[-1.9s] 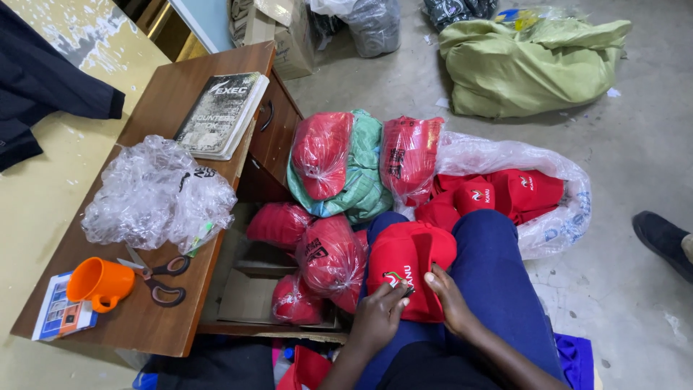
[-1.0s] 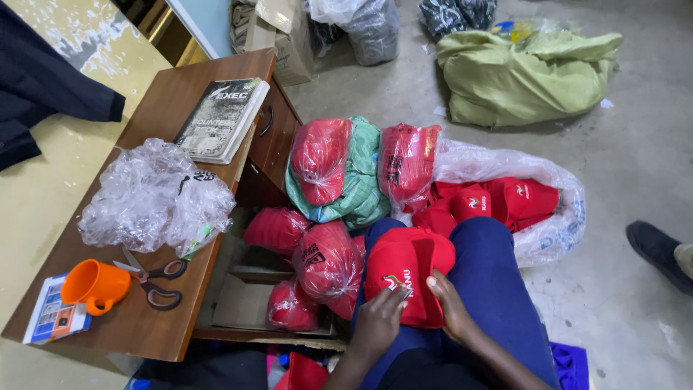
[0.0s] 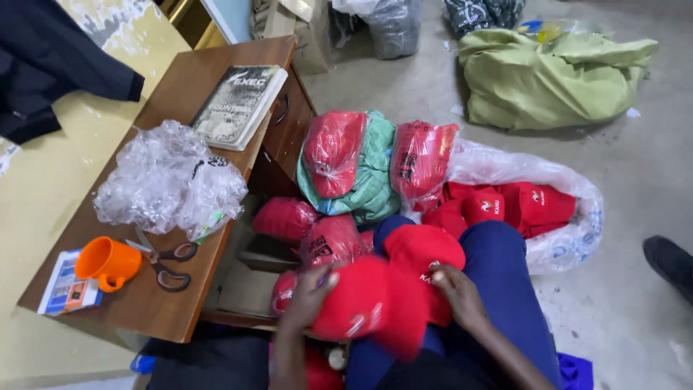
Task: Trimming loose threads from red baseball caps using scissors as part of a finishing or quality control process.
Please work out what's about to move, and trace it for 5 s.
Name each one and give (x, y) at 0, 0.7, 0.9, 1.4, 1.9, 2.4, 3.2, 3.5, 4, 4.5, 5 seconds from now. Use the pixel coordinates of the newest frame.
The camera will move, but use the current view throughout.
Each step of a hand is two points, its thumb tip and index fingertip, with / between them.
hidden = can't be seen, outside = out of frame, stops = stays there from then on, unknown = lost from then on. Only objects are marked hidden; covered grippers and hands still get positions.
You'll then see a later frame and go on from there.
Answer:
red KANU baseball cap: (366, 307) (266, 373) stops
red KANU baseball cap: (426, 258) (422, 258) (419, 257) (391, 290) (392, 288) (406, 287) (405, 279) (412, 267) (420, 273) (414, 283) (409, 286)
left hand: (331, 273)/(337, 259) (376, 230)/(377, 226) (405, 221)/(411, 216) (351, 277)/(356, 280) (377, 256)/(381, 256) (372, 254)/(371, 249) (362, 260)/(361, 249) (367, 261)/(365, 246) (377, 269)/(376, 253) (387, 293)/(389, 260) (385, 296)/(391, 279)
right hand: (449, 270)/(434, 268) (415, 314)/(408, 287) (421, 304)/(410, 282) (408, 337)/(401, 326) (411, 297)/(424, 282) (459, 262)/(454, 263) (463, 267)/(432, 278) (456, 275)/(439, 270) (475, 275)/(450, 266) (448, 283)/(424, 274) (440, 290)/(423, 270)

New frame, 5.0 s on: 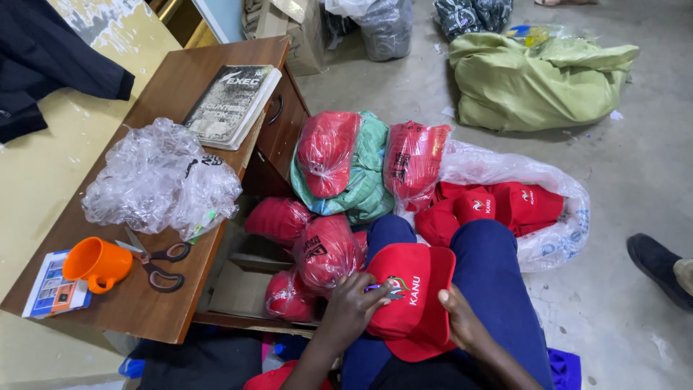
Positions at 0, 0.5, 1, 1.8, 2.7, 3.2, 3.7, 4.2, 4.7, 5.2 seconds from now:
left hand: (386, 301)/(391, 283) (389, 304)/(395, 290) (388, 304)/(393, 294) (393, 300)/(396, 280) (380, 299)/(382, 282) (377, 298)/(380, 282) (377, 297)/(382, 284) (381, 295)/(383, 282) (390, 298)/(387, 279) (400, 303)/(402, 288)
right hand: (441, 294)/(422, 274) (437, 295)/(418, 279) (436, 297)/(417, 280) (443, 282)/(413, 280) (445, 310)/(415, 286) (443, 308)/(417, 288) (442, 308)/(416, 286) (440, 307)/(415, 283) (437, 291)/(417, 288) (436, 295)/(421, 286)

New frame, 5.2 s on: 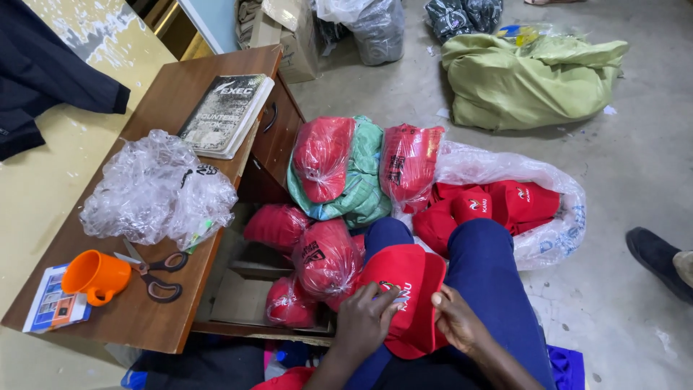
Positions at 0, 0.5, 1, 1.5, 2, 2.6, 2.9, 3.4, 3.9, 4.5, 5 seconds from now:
small purple thread snips: (390, 298) (392, 298) (396, 297) (394, 297) (394, 308) (399, 303) (399, 299) (395, 301) (394, 304) (401, 307) (395, 303)

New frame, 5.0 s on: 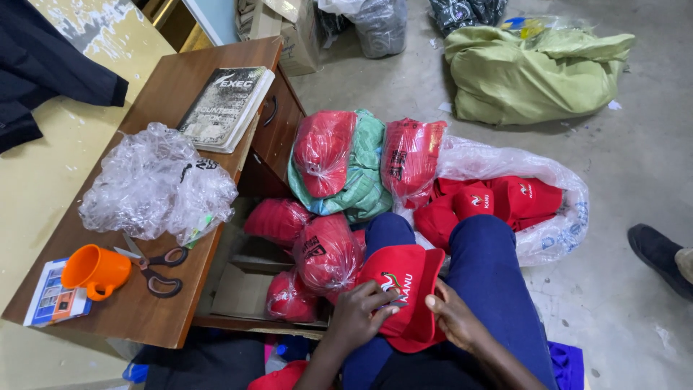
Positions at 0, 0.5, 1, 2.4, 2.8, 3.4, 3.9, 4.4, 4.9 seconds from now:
red KANU baseball cap: (401, 289) (401, 290) (401, 292) (404, 291) (400, 294) (279, 367) hidden hidden hidden
red KANU baseball cap: (409, 342) (409, 342) (409, 342) (409, 342) (409, 342) (401, 296) (402, 290) (430, 281) (418, 271)
small purple thread snips: (394, 300) (393, 299) (394, 303) (382, 294) (351, 280) (286, 330) (330, 301) (373, 273) (369, 270)
left hand: (395, 310)/(397, 296) (393, 308)/(396, 296) (396, 308)/(397, 294) (389, 308)/(389, 287) (363, 270)/(358, 247) (291, 337)/(285, 343) (366, 267)/(371, 253) (386, 268)/(391, 259) (375, 267)/(379, 258)
right hand: (429, 298)/(417, 277) (428, 297)/(418, 278) (428, 295)/(415, 277) (433, 294)/(416, 274) (432, 298)/(417, 274) (448, 354)/(426, 313) (439, 319)/(423, 308) (484, 279)/(493, 255) (465, 273)/(443, 269)

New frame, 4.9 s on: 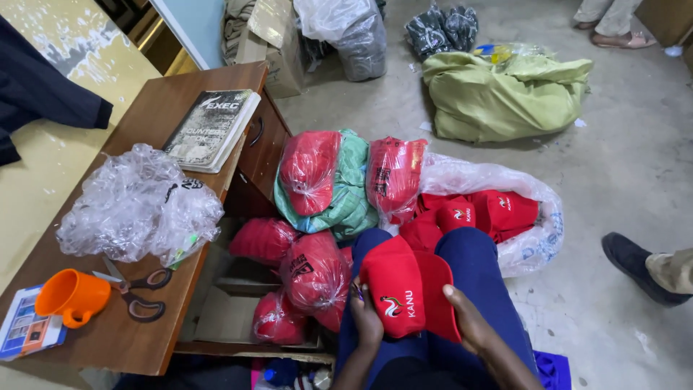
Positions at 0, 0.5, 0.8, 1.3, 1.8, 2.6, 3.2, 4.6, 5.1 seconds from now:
small purple thread snips: (358, 290) (369, 295) (375, 298) (387, 303) (383, 303) (382, 302) (386, 301) (386, 297) (388, 308)
left hand: (364, 288)/(368, 278) (363, 278)/(364, 265) (364, 289)/(360, 266) (399, 317)/(394, 289) (389, 310)/(393, 292) (386, 310)/(391, 293) (390, 311)/(394, 294) (390, 307)/(397, 292) (394, 318)/(399, 300)
right hand: (452, 291)/(431, 288) (424, 308)/(411, 285) (435, 300)/(414, 288) (433, 290)/(409, 286) (429, 291)/(416, 285) (429, 289)/(419, 287) (425, 289)/(415, 286) (431, 286)/(416, 294) (436, 286)/(419, 278)

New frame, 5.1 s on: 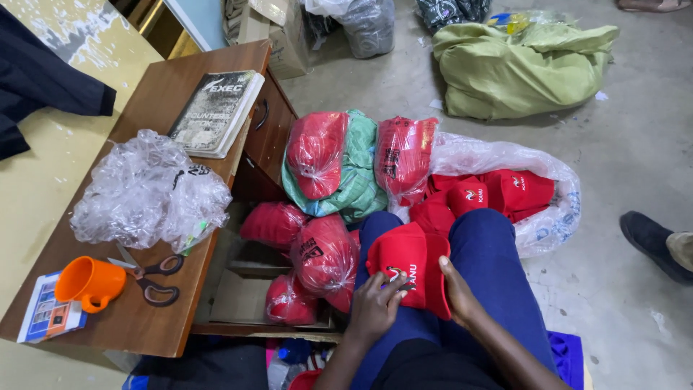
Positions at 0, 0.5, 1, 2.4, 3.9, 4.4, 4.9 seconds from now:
small purple thread snips: (395, 285) (396, 287) (397, 287) (403, 283) (378, 280) (378, 279) (380, 275)
left hand: (401, 295)/(406, 277) (400, 294)/(406, 278) (400, 294)/(406, 277) (406, 289)/(407, 271) (387, 280)/(384, 265) stops
right hand: (443, 262)/(426, 255) (446, 260)/(427, 257) (446, 260)/(426, 256) (438, 277)/(416, 273) (439, 294)/(415, 277) stops

